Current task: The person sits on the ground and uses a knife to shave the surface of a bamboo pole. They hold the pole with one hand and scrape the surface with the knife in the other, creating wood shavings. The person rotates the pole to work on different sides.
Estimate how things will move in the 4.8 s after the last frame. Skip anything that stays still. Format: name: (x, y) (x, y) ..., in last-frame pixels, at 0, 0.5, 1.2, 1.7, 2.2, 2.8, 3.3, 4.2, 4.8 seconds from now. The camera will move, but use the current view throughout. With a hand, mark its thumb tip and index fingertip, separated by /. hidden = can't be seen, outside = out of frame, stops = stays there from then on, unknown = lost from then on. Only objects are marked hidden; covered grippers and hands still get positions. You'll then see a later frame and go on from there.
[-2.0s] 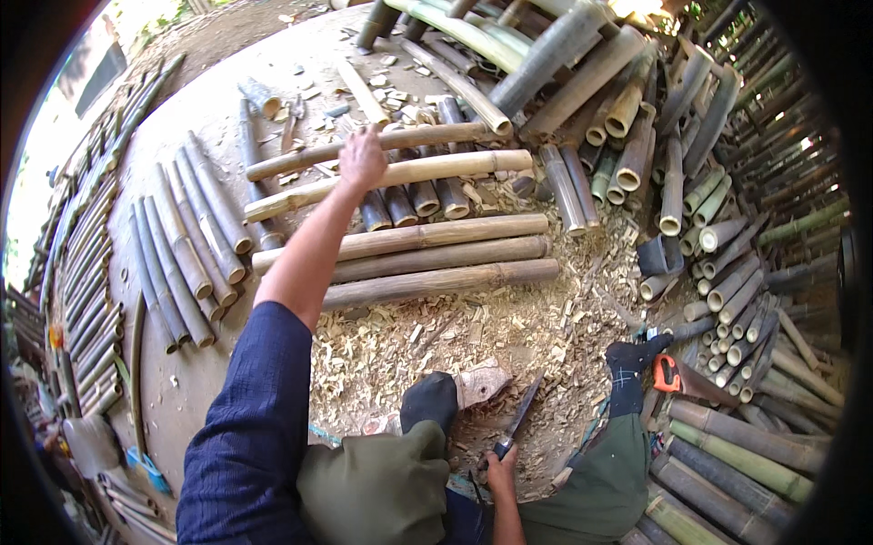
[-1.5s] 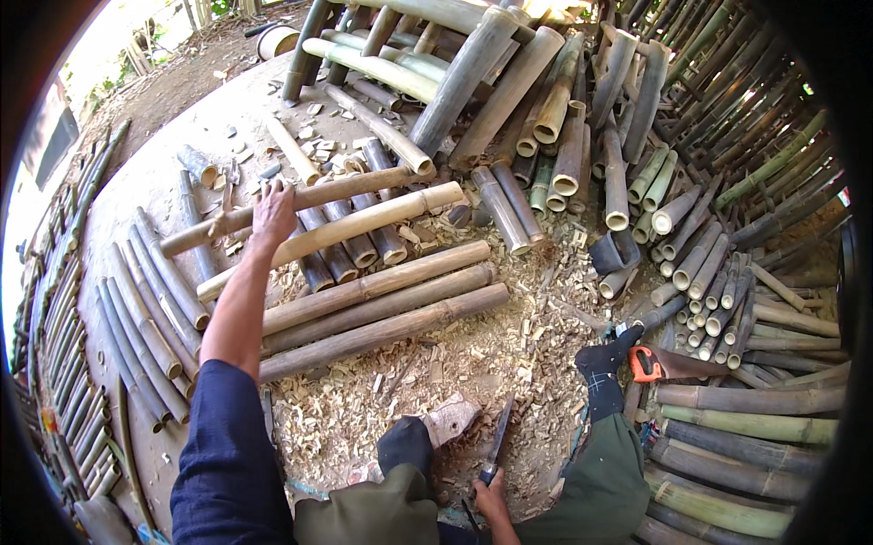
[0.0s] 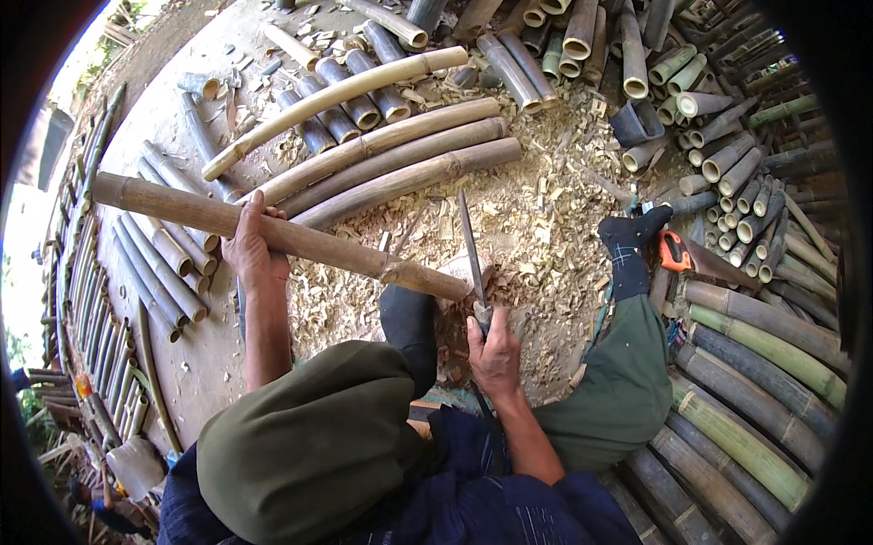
brown bamboo pole: (284, 236) (272, 237) (252, 233) (254, 235) (251, 248) (255, 256) stops
long knife with black handle: (473, 262) (465, 274) (468, 271) (480, 269) (474, 251) (504, 270) (480, 273) (483, 276) (477, 246)
left hand: (256, 194)/(252, 200) (256, 202)/(245, 199) (245, 200)/(230, 198) (254, 207)/(239, 196) (235, 221)/(223, 207) (229, 224)/(216, 217) (234, 234)/(217, 214) (222, 211)/(206, 218) (213, 223)/(204, 226)

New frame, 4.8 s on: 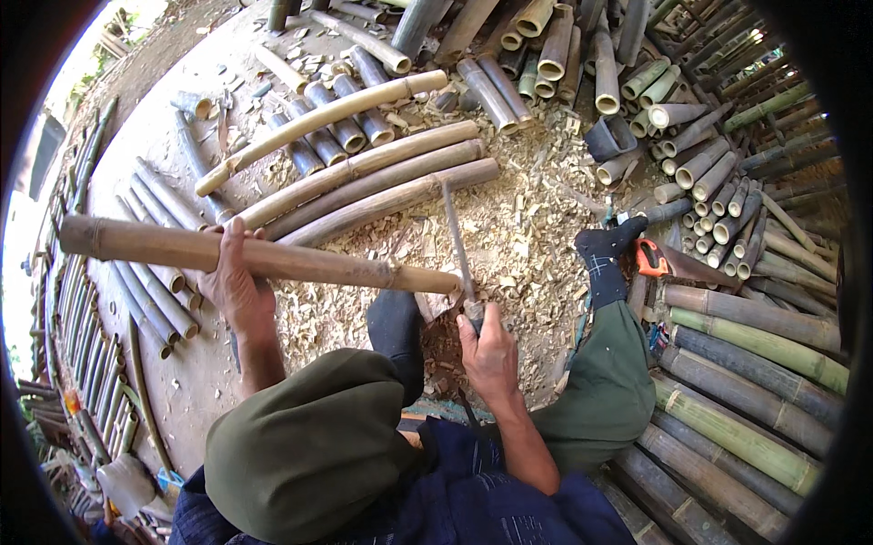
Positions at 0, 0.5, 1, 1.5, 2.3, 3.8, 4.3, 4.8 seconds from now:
brown bamboo pole: (263, 258) (247, 246) (261, 251) (256, 256) outside hidden hidden hidden
long knife with black handle: (460, 252) (487, 242) (478, 276) (453, 269) (641, 365) (606, 321) (599, 319) (608, 362)
left hand: (231, 223)/(220, 226) (238, 208)/(216, 212) (248, 231)/(230, 210) (254, 248)/(238, 208) unknown
right hand: (463, 321)/(480, 315) (467, 313)/(481, 310) (459, 316)/(476, 313) (460, 318)/(476, 317) (597, 459)/(597, 448) (594, 399)/(598, 380) (589, 399)/(597, 386) (601, 422)/(614, 415)

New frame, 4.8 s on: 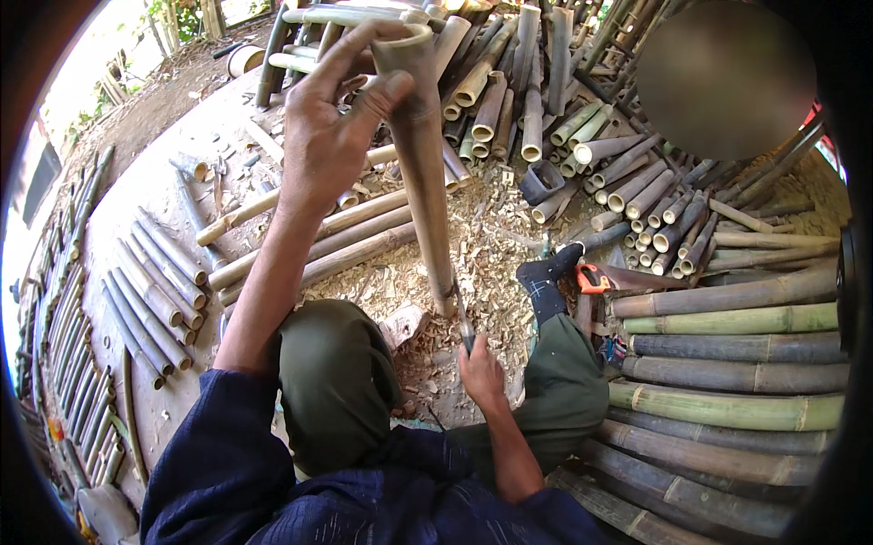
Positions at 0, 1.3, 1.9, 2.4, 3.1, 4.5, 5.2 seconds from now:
brown bamboo pole: (424, 170) (468, 204) (454, 202) (441, 204) (426, 197) (443, 219) (428, 214)
long knife with black handle: (460, 307) (487, 274) (547, 262) (540, 269) (458, 301) (482, 309) (486, 300)
left hand: (409, 94)/(397, 50) (444, 129)/(427, 78) (427, 131)/(411, 80) (408, 138)/(385, 93) (388, 132)/(361, 88) (405, 147)/(382, 102) (372, 148)/(358, 101)
right hand: (469, 348)/(483, 347) (485, 330)/(494, 328) (524, 305)/(523, 305) (512, 310)/(508, 308) (458, 333)/(466, 331) (487, 339)/(487, 338) (484, 352)/(488, 353)

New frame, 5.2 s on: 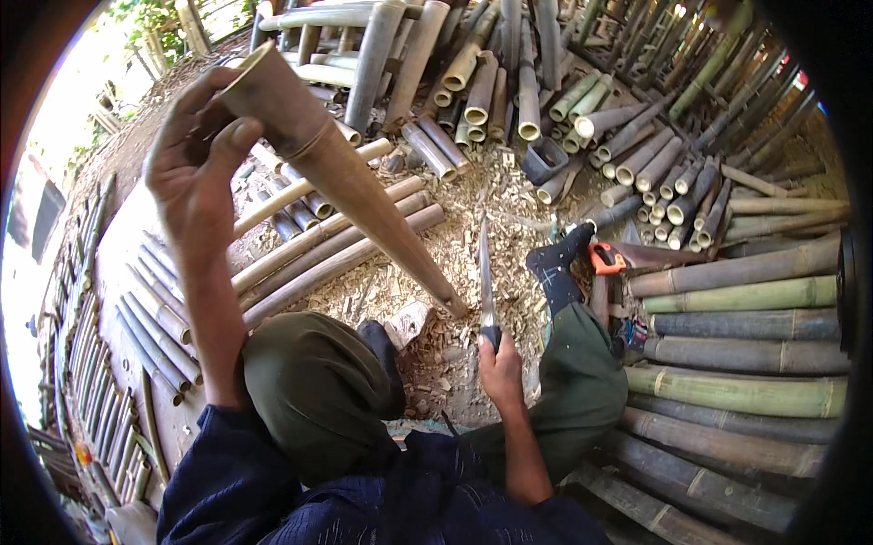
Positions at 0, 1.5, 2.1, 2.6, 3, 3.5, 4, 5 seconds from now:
brown bamboo pole: (351, 187) (419, 164) (444, 161) (438, 152) (413, 168) (435, 182) (420, 189) (367, 172)
long knife with black handle: (486, 279) (574, 205) (582, 264) (534, 276) (623, 209) (540, 285) (534, 315) (494, 218)
left hand: (261, 124)/(239, 76) (397, 41)/(364, 14) (412, 45)/(392, 14) (400, 35)/(381, 2) (381, 56)/(349, 18) (376, 68)/(338, 29) (348, 79)/(295, 29) (324, 45)/(308, 46)
right hand: (485, 339)/(491, 340) (530, 297)/(524, 299) (517, 312)/(523, 305) (506, 307)/(512, 303) (542, 309)/(536, 296) (546, 340)/(525, 342) (539, 361)/(522, 346) (467, 287)/(475, 285)

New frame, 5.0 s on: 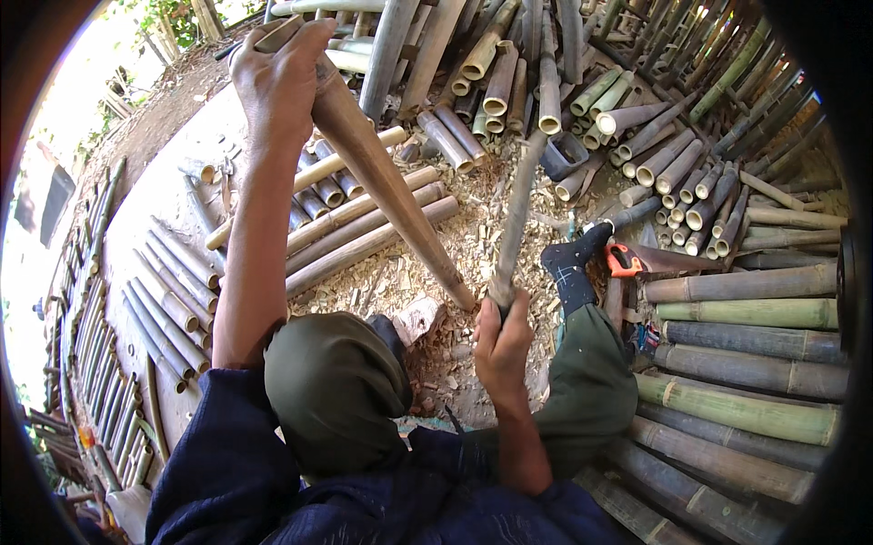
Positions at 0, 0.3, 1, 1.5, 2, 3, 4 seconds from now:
brown bamboo pole: (375, 170) (375, 176) (394, 181) (385, 167) (396, 221) (406, 174) (384, 208)
long knife with black handle: (516, 225) (478, 247) (484, 294) (486, 285) (487, 321) (498, 294) (502, 333)
left hand: (326, 24)/(310, 26) (330, 30)/(312, 28) (346, 52)/(326, 47) (333, 29)/(311, 27) (337, 64)/(317, 68) (364, 15)/(301, 30) (336, 50)/(292, 60)
right hand: (482, 299)/(491, 297) (477, 305)/(485, 306) (483, 333)/(491, 326) (479, 326)/(491, 328) (478, 351)/(491, 349) (492, 330)/(500, 327) (494, 349)/(499, 356)

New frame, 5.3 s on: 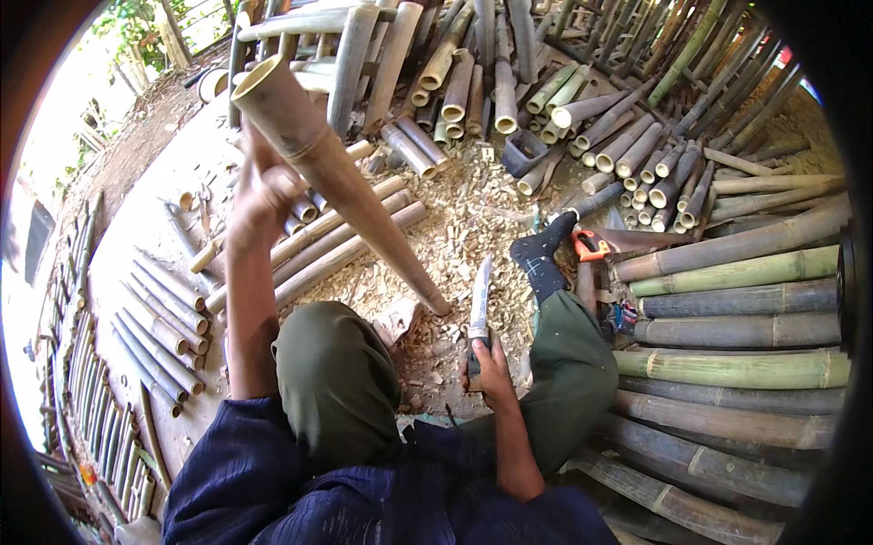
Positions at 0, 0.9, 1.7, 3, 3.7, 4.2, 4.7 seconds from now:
brown bamboo pole: (345, 188) (204, 73) (224, 276) (230, 265) (227, 248) (229, 250) (257, 241)
long knife with black handle: (479, 316) (502, 304) (419, 328) (401, 261) (391, 304) (392, 261) (403, 273)
left hand: (320, 189)/(313, 99) (239, 110)/(223, 102) (197, 260)/(190, 240) (173, 197)/(173, 174) (174, 203)/(171, 177) (172, 193)/(160, 187) (220, 168)/(192, 158)
right hand: (478, 343)/(478, 337) (478, 348)/(475, 349) (419, 372)/(425, 370) (412, 326)/(418, 326) (398, 338)/(410, 326) (401, 322)/(412, 322) (410, 331)/(421, 329)

